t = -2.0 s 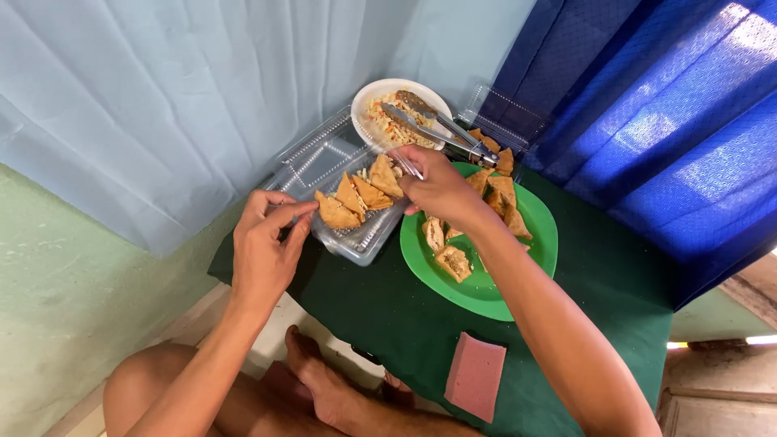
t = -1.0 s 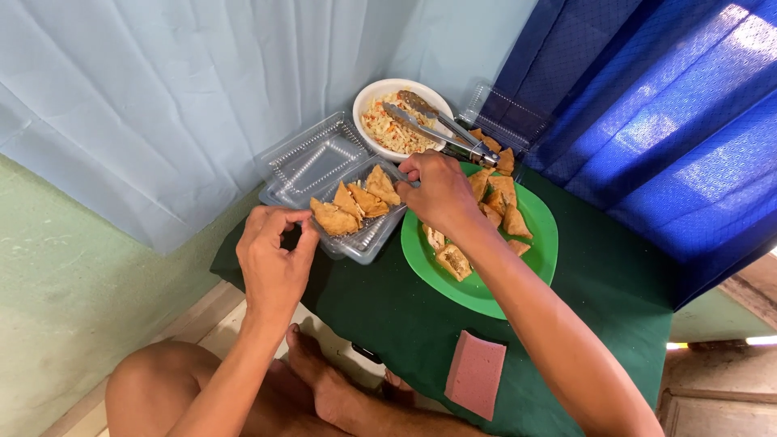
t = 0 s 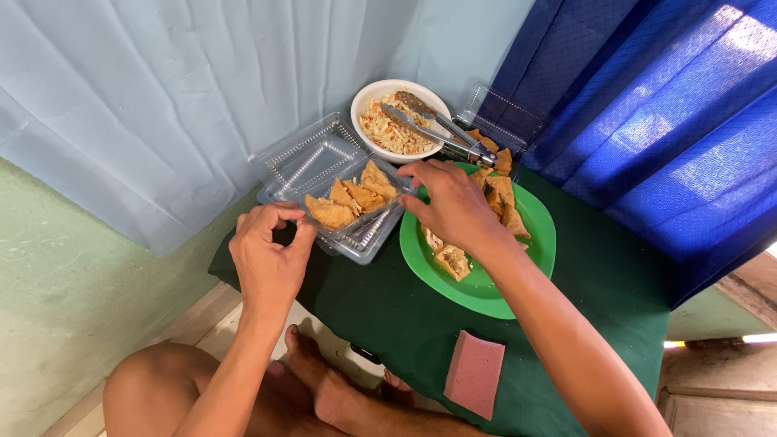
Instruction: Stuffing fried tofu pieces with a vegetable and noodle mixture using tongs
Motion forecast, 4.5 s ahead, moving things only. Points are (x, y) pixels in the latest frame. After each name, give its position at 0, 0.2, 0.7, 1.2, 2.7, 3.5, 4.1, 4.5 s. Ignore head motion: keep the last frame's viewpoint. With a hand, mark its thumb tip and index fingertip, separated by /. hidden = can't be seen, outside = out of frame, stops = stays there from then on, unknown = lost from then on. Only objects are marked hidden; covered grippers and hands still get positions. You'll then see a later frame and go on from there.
clear clamshell box with four stuffed tofu pieces: (335, 180) (334, 181) (336, 180) (335, 174) (597, 173) (601, 143) (594, 179) (592, 192)
left hand: (303, 218)/(304, 219) (301, 220)/(303, 219) (302, 220)/(305, 221) (302, 218)/(306, 219) (544, 169)/(543, 173) (544, 111)/(553, 106) (541, 157)/(541, 162) (541, 150)/(543, 165)
right hand: (407, 201)/(400, 177) (402, 196)/(398, 190) (408, 166)/(401, 160) (400, 159)/(396, 146) (631, 197)/(646, 192) (624, 168)/(624, 169) (632, 191)/(646, 196) (616, 208)/(630, 210)

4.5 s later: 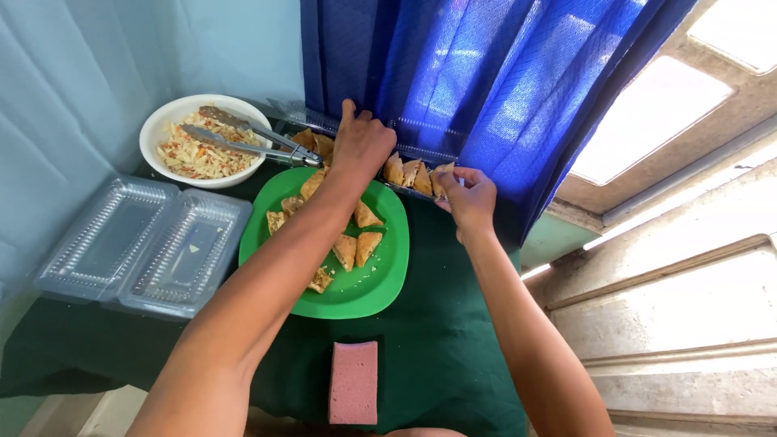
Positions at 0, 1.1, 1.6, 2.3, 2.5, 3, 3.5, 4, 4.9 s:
clear clamshell box with four stuffed tofu pieces: (420, 164) (416, 166) (415, 167) (416, 165) (415, 166) (411, 168) (408, 167) (397, 170) (396, 169)
left hand: (367, 138)/(373, 152) (404, 159)/(388, 163) (394, 172)/(385, 163) (388, 157)/(394, 152) (385, 154)/(393, 150) (374, 143)/(370, 154) (369, 167)/(368, 170) (348, 141)/(352, 155) (334, 150)/(337, 150)
right hand: (439, 173)/(455, 170) (435, 180)/(441, 166) (438, 186)/(438, 177) (440, 180)/(442, 169) (439, 178)/(442, 165) (440, 184)/(444, 168) (454, 176)/(450, 157) (418, 201)/(416, 180) (420, 198)/(404, 179)

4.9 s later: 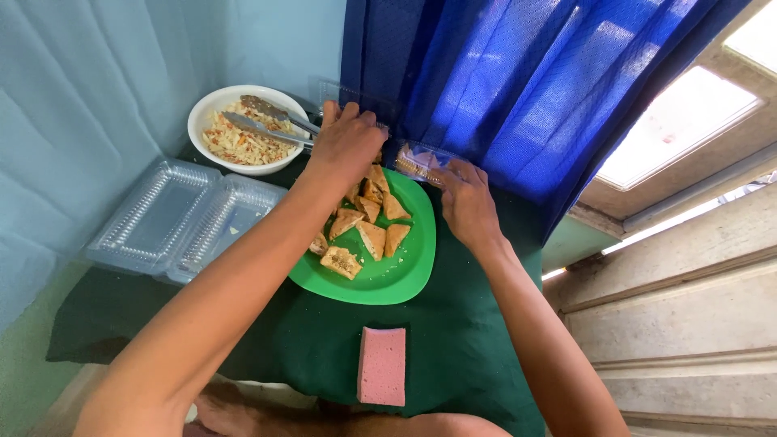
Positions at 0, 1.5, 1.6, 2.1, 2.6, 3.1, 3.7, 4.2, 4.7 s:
green plate of fried tofu: (361, 233) (361, 233) (361, 233) (361, 233) (361, 233) (361, 233) (356, 230) (343, 237) (344, 241)
left hand: (367, 144)/(370, 145) (221, 159)/(221, 119) (258, 175)/(222, 125) (256, 229)/(256, 197) (270, 264)/(258, 213) (271, 265)/(269, 212) (268, 244)/(261, 206) (266, 242)/(262, 208) (265, 234)/(238, 203)
right hand: (447, 194)/(433, 175) (276, 141)/(298, 172) (258, 145)/(240, 122) (288, 218)/(261, 202) (276, 262)/(275, 229) (280, 261)/(274, 233) (275, 268)/(265, 227) (266, 238)/(258, 205) (258, 223)/(246, 208)

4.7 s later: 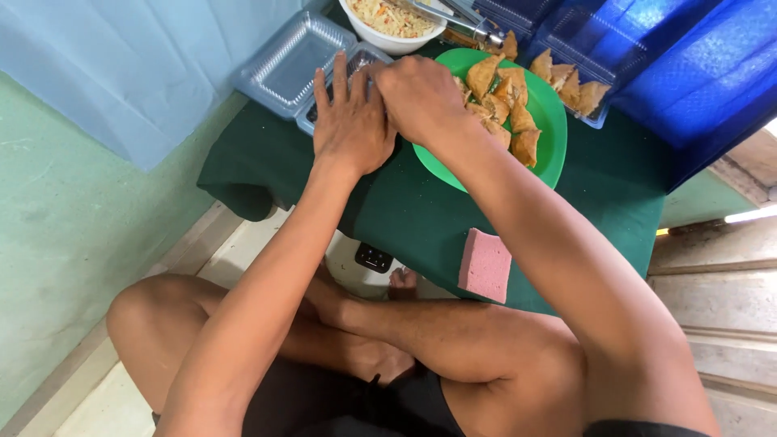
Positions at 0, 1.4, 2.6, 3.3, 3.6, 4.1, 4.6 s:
stack of empty clear clamshell boxes: (321, 75) (321, 75) (321, 75) (321, 75) (321, 75) (321, 75) (331, 93)
left hand: (392, 115)/(372, 74) (401, 124)/(352, 59) outside outside (436, 10)/outside (412, 12)/outside (323, 0)/(324, 68)
right hand: (392, 100)/(384, 79) (396, 86)/(400, 104) (457, 2)/(413, 10) outside (483, 7)/outside outside (405, 39)/(424, 71)

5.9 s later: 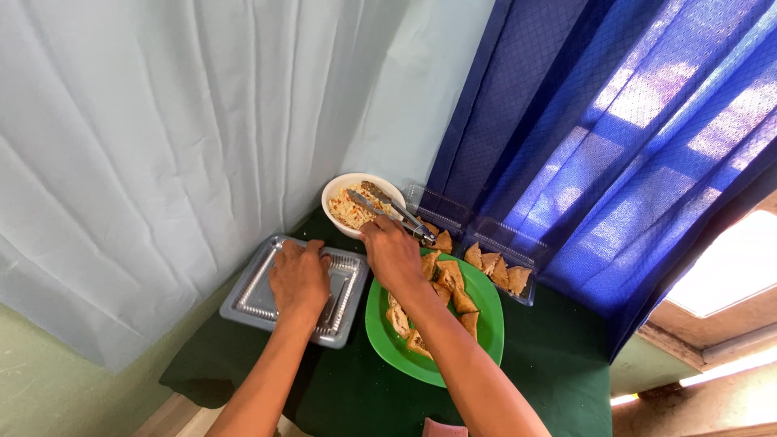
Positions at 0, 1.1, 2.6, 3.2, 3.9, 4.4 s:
triangular fried tofu piece: (429, 263) (429, 263) (429, 263) (424, 263) (432, 268) (404, 246)
left hand: (327, 260)/(320, 249) (343, 220)/(341, 215) (377, 241)/(381, 247) (376, 241)/(381, 245) (380, 243)/(384, 246) (394, 261)/(388, 218)
right hand: (361, 234)/(366, 235) (378, 228)/(375, 231) (419, 304)/(409, 291) (417, 278)/(414, 267) (439, 271)/(434, 262) (412, 251)/(416, 249)

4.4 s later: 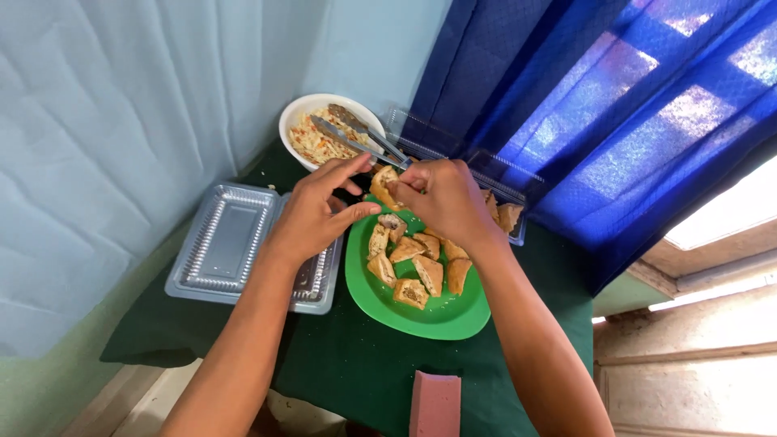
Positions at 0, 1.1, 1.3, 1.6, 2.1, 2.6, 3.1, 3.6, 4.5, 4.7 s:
metal tongs: (363, 138) (362, 90) (390, 91) (377, 121) (369, 135) (363, 120) (388, 109) (388, 119) (376, 124) (367, 130)
triangular fried tofu piece: (386, 187) (297, 119) (295, 120) (295, 122) (293, 122) (294, 124) (294, 124) (298, 128) (310, 132) (304, 126)
left hand: (377, 207)/(368, 155) (302, 129)/(285, 109) (300, 128)/(283, 110) (300, 132)/(282, 112) (299, 129)/(281, 112) (298, 130)/(281, 112) (299, 130)/(281, 112) (305, 140)/(285, 116) (310, 140)/(295, 122) (305, 137)/(290, 117)
right hand: (397, 194)/(402, 191) (355, 76)/(371, 73) (389, 77)/(405, 73) (388, 104)/(392, 113) (373, 120)/(385, 110) (366, 111)/(381, 98) (390, 98)/(406, 93) (387, 104)/(403, 98) (379, 110)/(394, 113) (375, 114)/(384, 120)

